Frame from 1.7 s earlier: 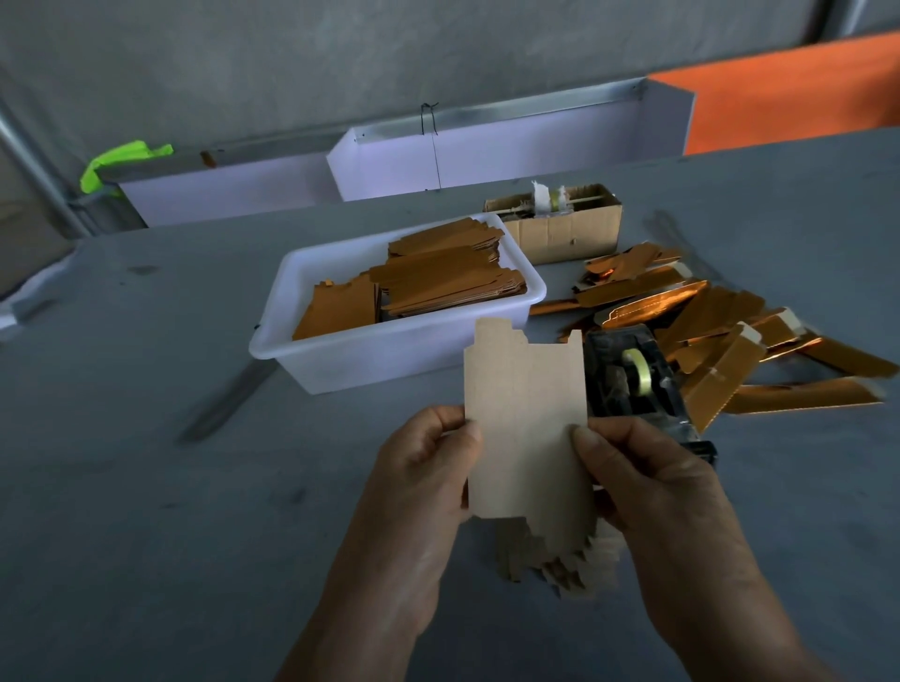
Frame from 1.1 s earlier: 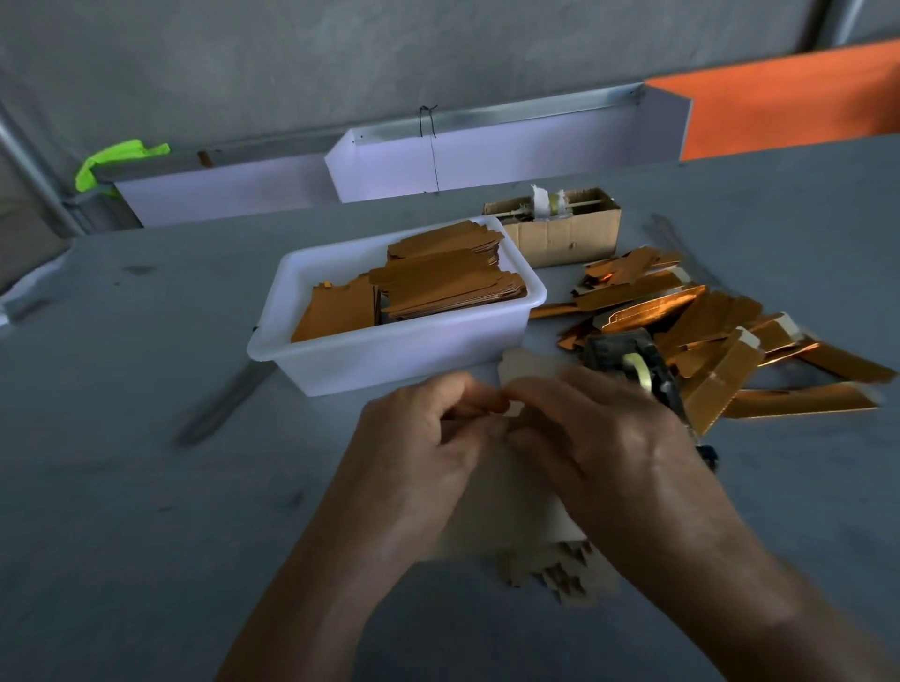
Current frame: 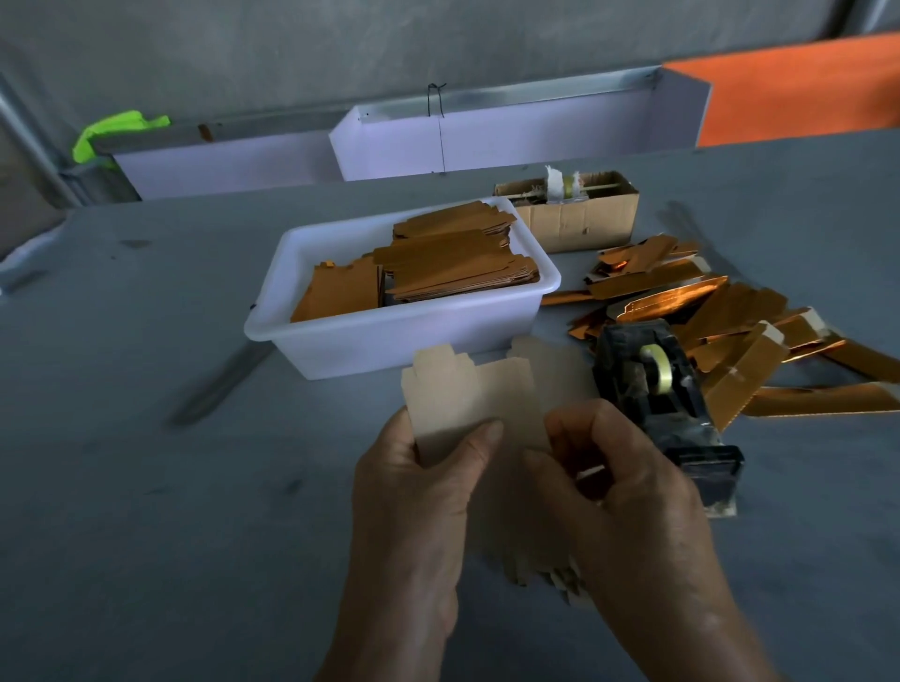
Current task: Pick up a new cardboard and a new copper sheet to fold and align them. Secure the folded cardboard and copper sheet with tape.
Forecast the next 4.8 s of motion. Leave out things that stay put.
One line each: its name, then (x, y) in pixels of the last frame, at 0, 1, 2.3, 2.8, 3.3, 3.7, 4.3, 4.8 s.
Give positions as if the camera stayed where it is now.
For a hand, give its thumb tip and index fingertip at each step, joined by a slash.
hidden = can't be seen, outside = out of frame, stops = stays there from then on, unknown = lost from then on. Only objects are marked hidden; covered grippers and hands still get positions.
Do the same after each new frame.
copper-faced cardboard box blank: (485, 453) (526, 480) (564, 474) (574, 548) (605, 459) (670, 457) (695, 473) (714, 475)
left hand: (502, 424)/(484, 399) (538, 456)/(553, 437) (521, 550)/(523, 527) (549, 530)/(543, 525) (588, 451)/(585, 452) (645, 443)/(644, 449) (677, 452)/(679, 462) (701, 460)/(704, 464)
right hand: (518, 462)/(531, 460) (551, 483)/(559, 426) (555, 467)/(525, 486) (544, 475)/(538, 490) (694, 436)/(684, 437) (687, 432)/(680, 442) (712, 450)/(701, 460) (702, 470)/(706, 473)

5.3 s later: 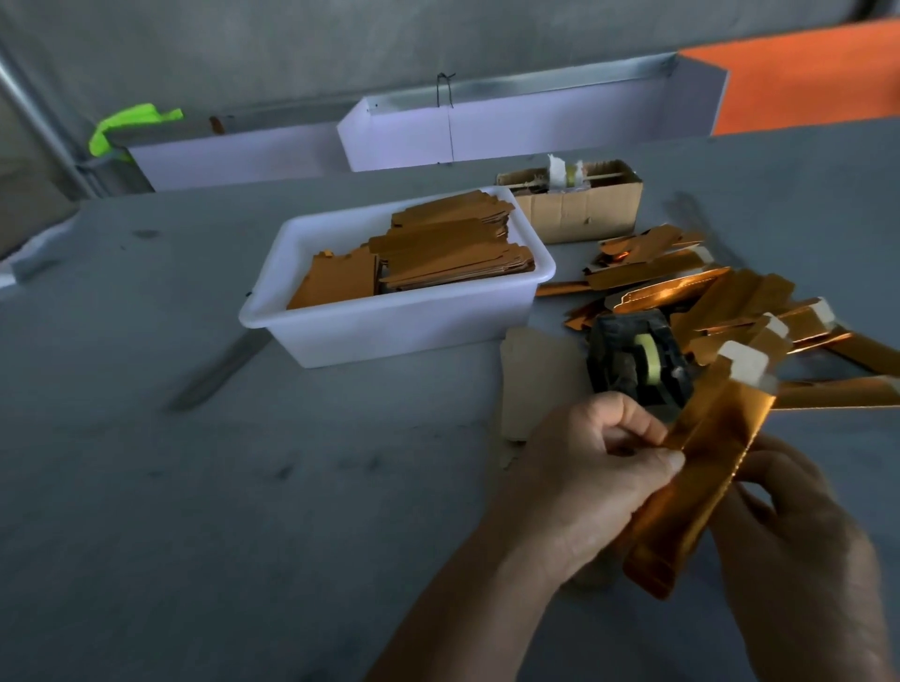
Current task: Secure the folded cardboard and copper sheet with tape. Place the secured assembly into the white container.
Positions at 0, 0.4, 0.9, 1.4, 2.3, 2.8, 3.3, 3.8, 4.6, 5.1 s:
copper-faced cardboard box blank: (699, 467) (697, 455) (645, 464) (645, 461) (657, 437) (660, 390) (735, 346) (737, 322) stops
copper-faced cardboard box blank: hidden hidden hidden hidden hidden (548, 389) (551, 395) (526, 362) (562, 368) (565, 374)
left hand: (694, 443)/(687, 439) (684, 443)/(679, 441) (635, 436)/(650, 440) (653, 445)/(667, 447) (623, 446)/(641, 465) (541, 396)/(525, 411) (528, 411)/(506, 419) (474, 373)/(484, 388) (506, 377)/(512, 407) (504, 374)/(533, 395)
right hand: (682, 467)/(693, 479) (710, 462)/(706, 460) (712, 495)/(665, 456) (630, 449)/(667, 319) (606, 468)/(691, 365) (662, 359)/(672, 341) (743, 337)/(780, 322) (709, 349)/(730, 302) (596, 415)/(571, 414) (609, 412)/(567, 401)

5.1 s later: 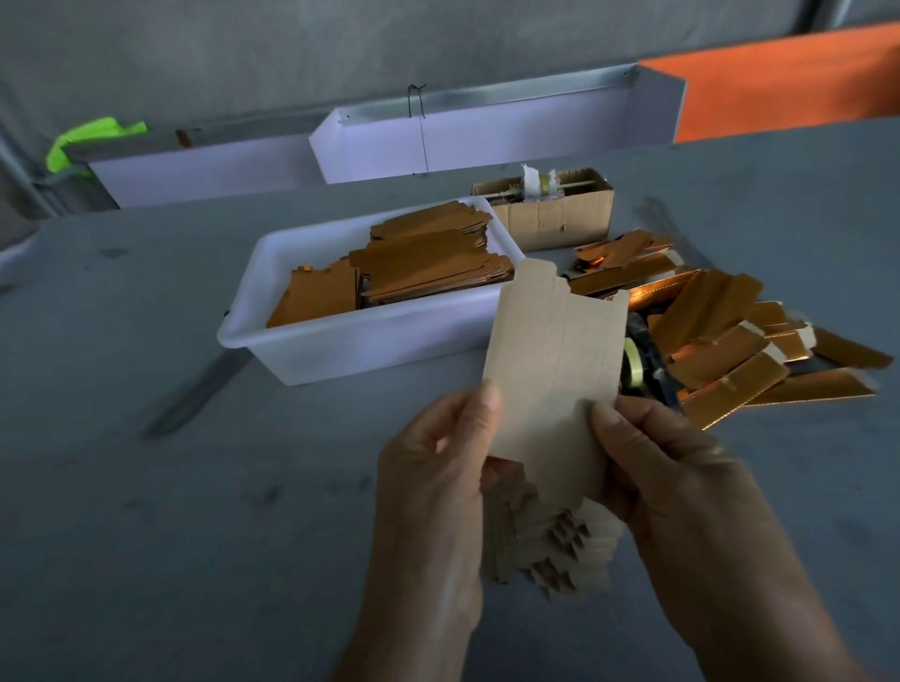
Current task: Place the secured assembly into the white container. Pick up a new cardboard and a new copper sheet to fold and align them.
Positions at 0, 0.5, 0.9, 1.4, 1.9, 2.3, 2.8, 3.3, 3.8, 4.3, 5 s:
copper-faced cardboard box blank: (554, 382) (543, 406) (538, 419) (523, 431) (509, 453) (509, 456) (497, 441) (538, 479) (567, 489) (591, 455) (591, 483)
left hand: (495, 385)/(524, 404) (496, 381)/(507, 423) (474, 392)/(505, 376) (487, 403)/(473, 360) (515, 440)/(515, 424) (514, 433)/(511, 437) (523, 419)/(536, 432) (541, 462)/(563, 461) (551, 457)/(555, 449) (556, 537)/(551, 504) (571, 470)/(591, 484)
right hand: (599, 418)/(558, 409) (581, 430)/(553, 432) (584, 395)/(627, 310) (572, 398)/(560, 406) (541, 442)/(539, 436) (533, 453)/(537, 451) (493, 467)/(517, 429) (549, 457)/(543, 415) (571, 462)/(547, 427) (551, 452)/(541, 452) (634, 416)/(611, 423)

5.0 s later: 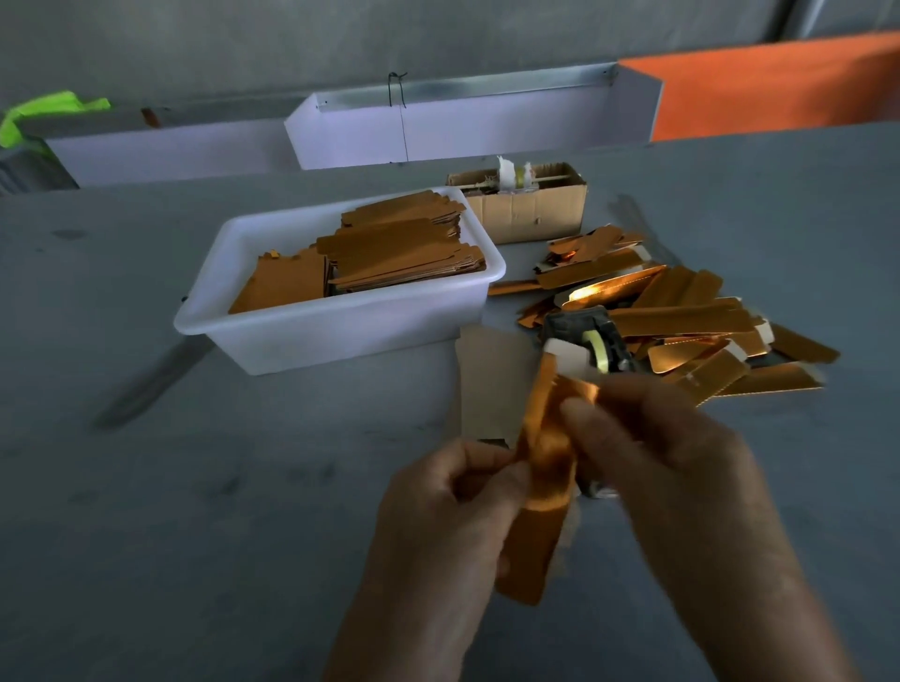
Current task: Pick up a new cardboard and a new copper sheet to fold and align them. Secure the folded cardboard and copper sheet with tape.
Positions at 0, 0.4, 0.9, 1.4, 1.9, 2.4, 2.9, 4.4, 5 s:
copper-faced cardboard box blank: (546, 471) (563, 456) (616, 436) (615, 425) (632, 420) (626, 438) (612, 438) (697, 288) (677, 347)
left hand: (529, 459)/(547, 472) (540, 454)/(552, 464) (586, 435)/(600, 450) (584, 425)/(593, 443) (603, 404)/(616, 418) (604, 418)/(615, 428) (603, 430)/(619, 440) (493, 401)/(456, 421) (437, 401)/(445, 414)
right hand: (586, 404)/(566, 411) (631, 421)/(624, 426) (635, 395)/(620, 406) (628, 444)/(631, 459) (636, 454)/(640, 472) (672, 477)/(616, 444) (620, 457)/(635, 308) (705, 274)/(701, 279) (648, 371)/(642, 331)

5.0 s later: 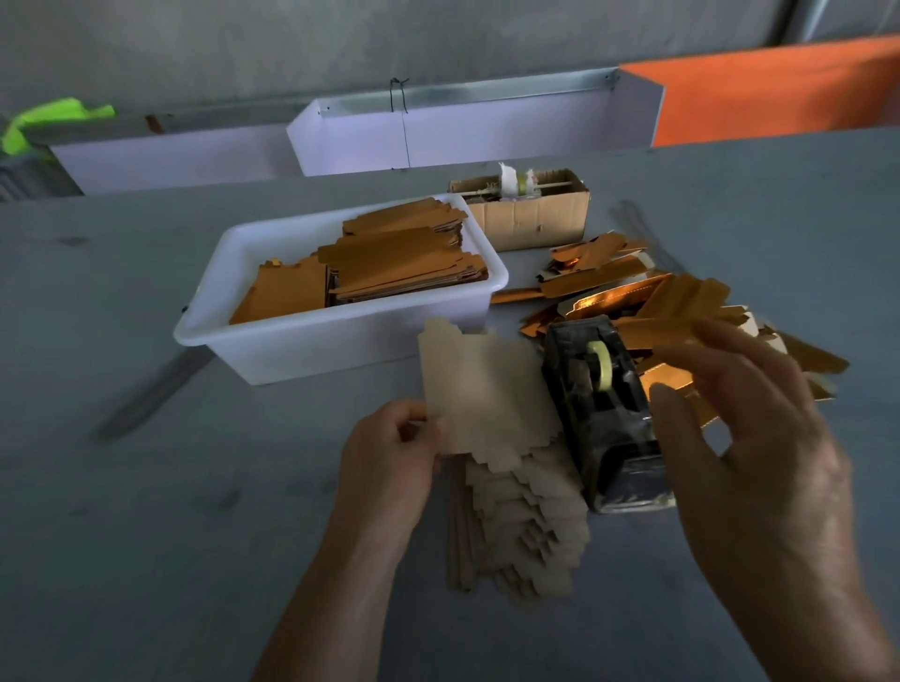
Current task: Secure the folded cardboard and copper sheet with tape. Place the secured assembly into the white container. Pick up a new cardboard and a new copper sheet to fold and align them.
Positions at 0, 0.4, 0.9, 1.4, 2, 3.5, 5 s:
copper-faced cardboard box blank: (488, 394) (492, 396) (488, 449) (488, 441) (492, 459) (544, 537) (519, 444)
left hand: (440, 413)/(448, 427) (458, 421)/(463, 443) (505, 438)/(490, 414) (521, 440)/(500, 417) (484, 427)/(502, 505) (538, 486)/(535, 474) (499, 418)/(424, 404)
right hand: (656, 387)/(650, 345) (552, 441)/(528, 394) (516, 497)/(497, 454) (504, 497)/(513, 447) (501, 491)/(501, 397) (542, 477)/(508, 458) (567, 468)/(566, 438)

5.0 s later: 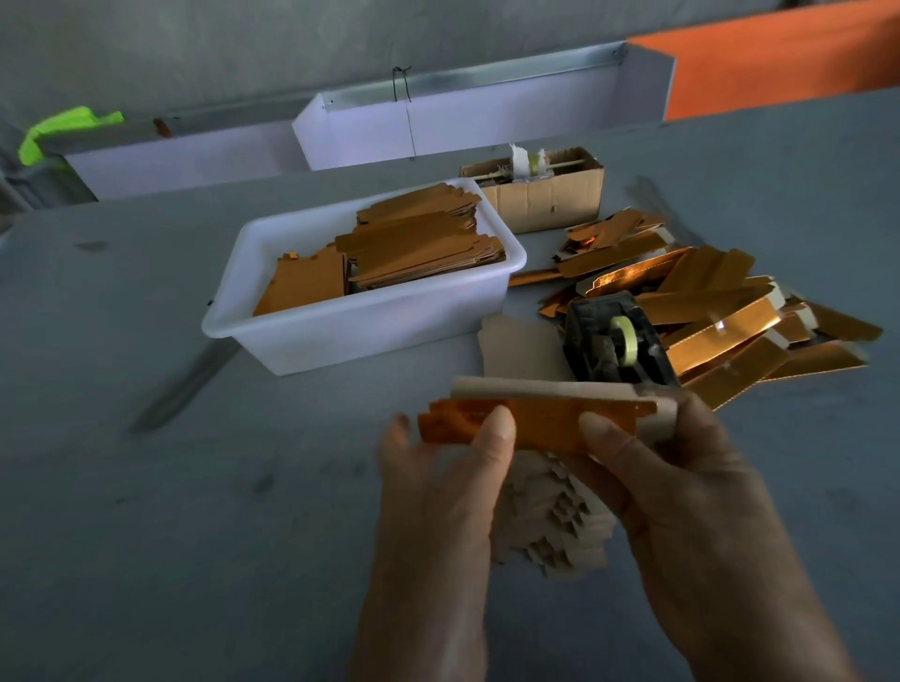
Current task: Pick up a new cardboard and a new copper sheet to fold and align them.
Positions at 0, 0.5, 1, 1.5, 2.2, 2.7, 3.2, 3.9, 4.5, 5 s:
copper-faced cardboard box blank: (548, 418) (509, 461) (505, 459) (495, 450) (513, 471) (512, 468) (510, 464) (551, 509) (578, 519) (568, 461)
left hand: (531, 390)/(451, 383) (503, 461)/(556, 404) (518, 431)/(533, 421) (543, 434)/(539, 440) (540, 440)/(539, 419) unknown
right hand: (601, 436)/(598, 408) (528, 452)/(527, 453) (529, 463)/(557, 456) (489, 503)/(516, 435) (550, 497)/(541, 434) unknown

